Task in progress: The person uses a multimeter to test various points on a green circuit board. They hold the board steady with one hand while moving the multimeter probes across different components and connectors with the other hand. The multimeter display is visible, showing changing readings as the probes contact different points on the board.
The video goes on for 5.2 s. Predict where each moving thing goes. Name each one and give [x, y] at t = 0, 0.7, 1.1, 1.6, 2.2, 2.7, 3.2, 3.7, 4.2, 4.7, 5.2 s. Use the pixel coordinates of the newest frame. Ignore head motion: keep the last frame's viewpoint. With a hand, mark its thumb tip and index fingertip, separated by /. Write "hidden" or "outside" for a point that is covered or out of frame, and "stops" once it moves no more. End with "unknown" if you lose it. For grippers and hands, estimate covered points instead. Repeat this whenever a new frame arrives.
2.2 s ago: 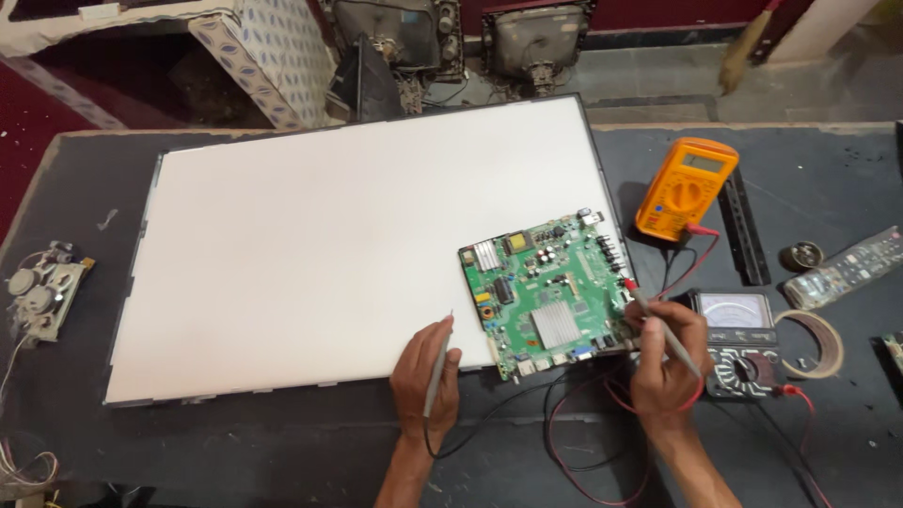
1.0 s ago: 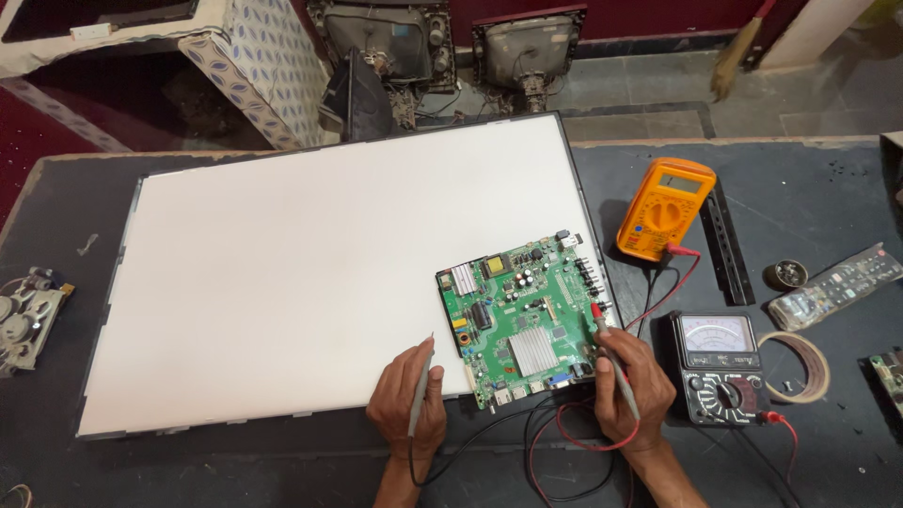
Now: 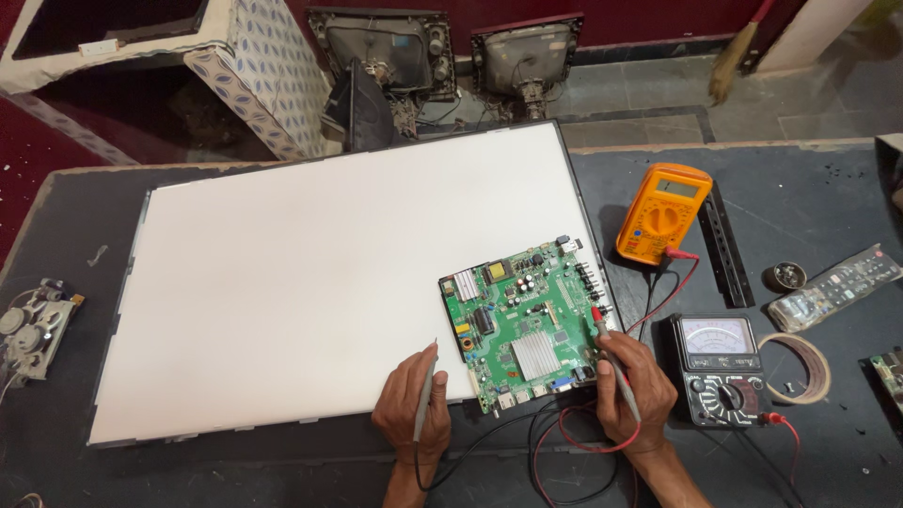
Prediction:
grey multimeter probe with black lead: [426, 394] [426, 393] [427, 393] [407, 375] [477, 349] [474, 338] [473, 337] [475, 337] [477, 336] [477, 335] [480, 325]
grey multimeter probe with red tip and lead: [617, 364] [616, 363] [616, 362] [621, 358] [646, 341] [636, 327] [615, 315] [610, 317] stops
left hand: [443, 365]/[433, 346] [444, 365]/[433, 345] [445, 364]/[434, 345] [423, 352]/[412, 338] [497, 335]/[497, 325] [492, 320]/[489, 316] [491, 315]/[488, 312] [495, 317]/[491, 312] [495, 315]/[495, 312] [497, 315]/[495, 312] [501, 304]/[498, 302]
right hand: [604, 356]/[608, 337] [604, 355]/[608, 338] [603, 354]/[607, 336] [608, 349]/[613, 335] [634, 327]/[622, 326] [621, 318]/[613, 315] [600, 306]/[592, 304] [595, 307]/[588, 305] [589, 309]/[583, 308] stops

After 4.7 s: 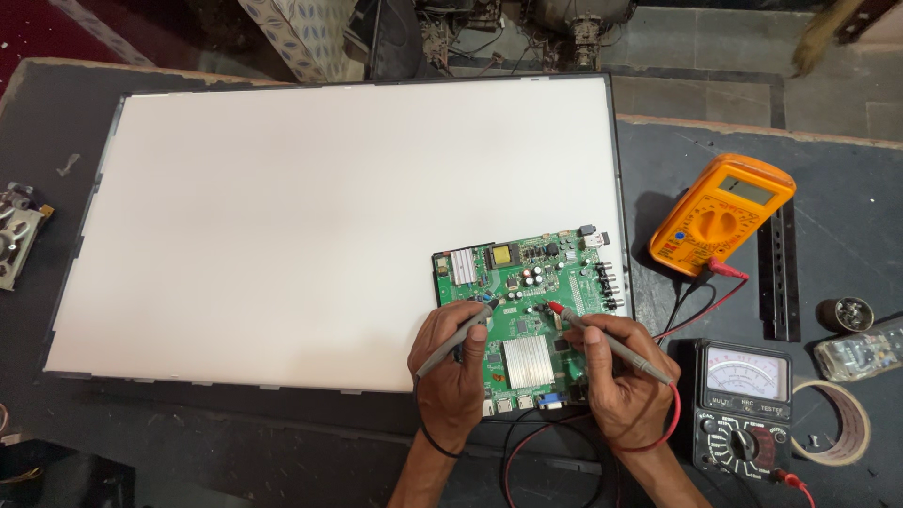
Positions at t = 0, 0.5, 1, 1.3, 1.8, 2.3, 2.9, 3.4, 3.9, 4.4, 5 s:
grey multimeter probe with black lead: [454, 339] [460, 327] [481, 282] [477, 281] [481, 279] [476, 276] [474, 262] [469, 259] stops
grey multimeter probe with red tip and lead: [610, 341] [611, 341] [566, 330] [557, 326] [551, 324] [550, 325] [546, 325] [544, 327] [544, 329] [541, 341] [550, 336]
left hand: [481, 322]/[482, 311] [488, 309]/[487, 301] [513, 273]/[501, 266] [504, 270]/[499, 268] [508, 270]/[500, 270] [504, 266]/[497, 268] [501, 257]/[495, 267] [497, 257]/[494, 266] stops
right hand: [593, 327]/[587, 322] [593, 326]/[587, 319] [547, 317]/[549, 303] [534, 313]/[538, 299] [530, 311]/[535, 299] [531, 311]/[535, 297] [528, 312]/[532, 300] [526, 316]/[532, 301] [527, 315]/[532, 302] [521, 326]/[524, 315] [528, 324]/[530, 312]

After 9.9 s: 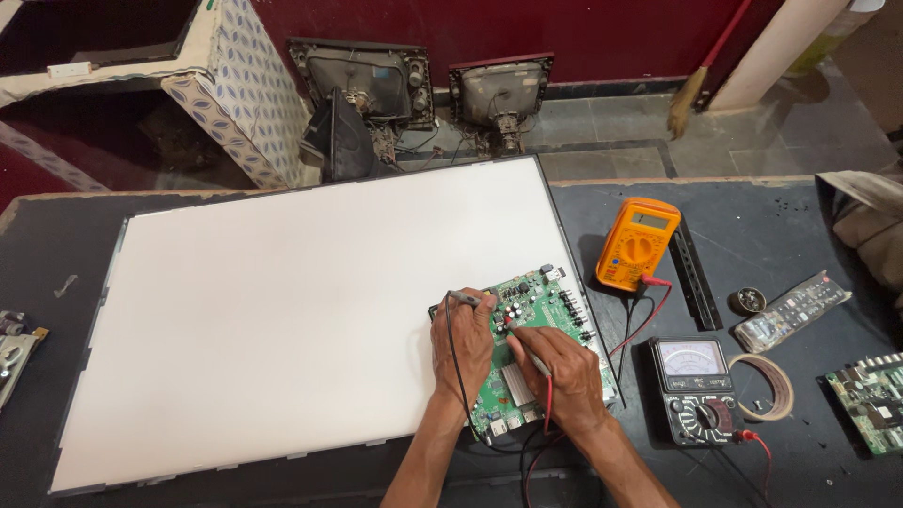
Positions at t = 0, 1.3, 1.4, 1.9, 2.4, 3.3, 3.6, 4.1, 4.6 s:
grey multimeter probe with black lead: [467, 299] [466, 301] [467, 302] [485, 347] [493, 351] stops
grey multimeter probe with red tip and lead: [531, 353] [530, 351] [531, 351] [554, 280] [540, 275] [536, 267] [535, 267] [531, 267] [528, 264]
left hand: [489, 296]/[484, 303] [489, 299]/[484, 304] [490, 298]/[486, 302] [505, 335]/[494, 321] [510, 339]/[502, 320] stops
right hand: [511, 342]/[514, 326] [513, 340]/[516, 328] [513, 340]/[517, 327] [536, 268]/[534, 284] [522, 267]/[526, 283] [514, 266]/[522, 281] [513, 266]/[524, 283] stops

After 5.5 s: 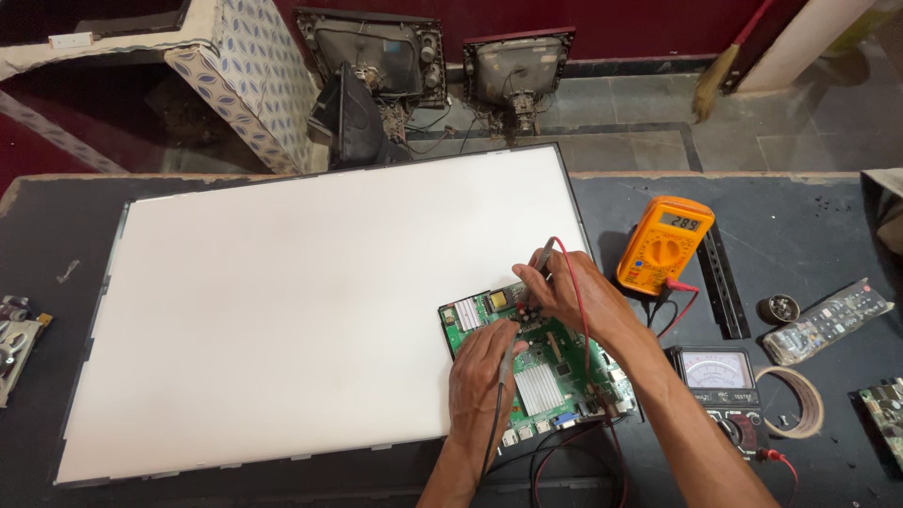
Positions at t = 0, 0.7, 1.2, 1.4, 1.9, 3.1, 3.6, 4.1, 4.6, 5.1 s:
grey multimeter probe with black lead: [505, 363] [504, 360] [509, 363] [516, 365] [530, 373] stops
right hand: [517, 281]/[532, 270] [528, 286]/[530, 266] [522, 273]/[535, 283] [522, 272]/[535, 282] [522, 271]/[532, 284] [519, 271]/[538, 288] [516, 275]/[539, 288] [518, 278]/[530, 277] [514, 272]/[538, 288] [517, 269]/[535, 289]

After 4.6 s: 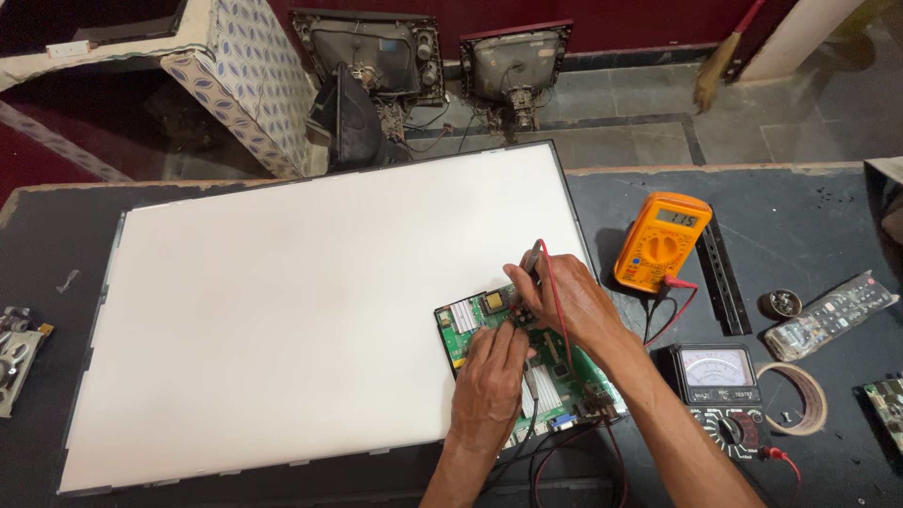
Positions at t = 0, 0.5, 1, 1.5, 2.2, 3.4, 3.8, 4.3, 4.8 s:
grey multimeter probe with black lead: [529, 374] [529, 375] [529, 375] [524, 380] [527, 378] [515, 367] [519, 369] [517, 367] [465, 356]
grey multimeter probe with red tip and lead: [528, 267] [533, 268] [525, 265] [529, 263] [530, 263] [531, 263] [528, 262] [528, 262] [608, 284]
left hand: [529, 352]/[522, 331] [528, 351]/[522, 331] [519, 355]/[519, 330] [521, 357]/[520, 333] [526, 353]/[519, 330] [522, 344]/[516, 327] [522, 345]/[517, 327] [520, 343]/[518, 327] [488, 342]/[489, 329]
right hand: [509, 273]/[534, 289] [511, 271]/[531, 290] [506, 269]/[538, 292] [509, 268]/[538, 294] [509, 268]/[537, 292] [509, 267]/[534, 293] [508, 266]/[534, 290] [509, 267]/[532, 290] [603, 267]/[581, 286]

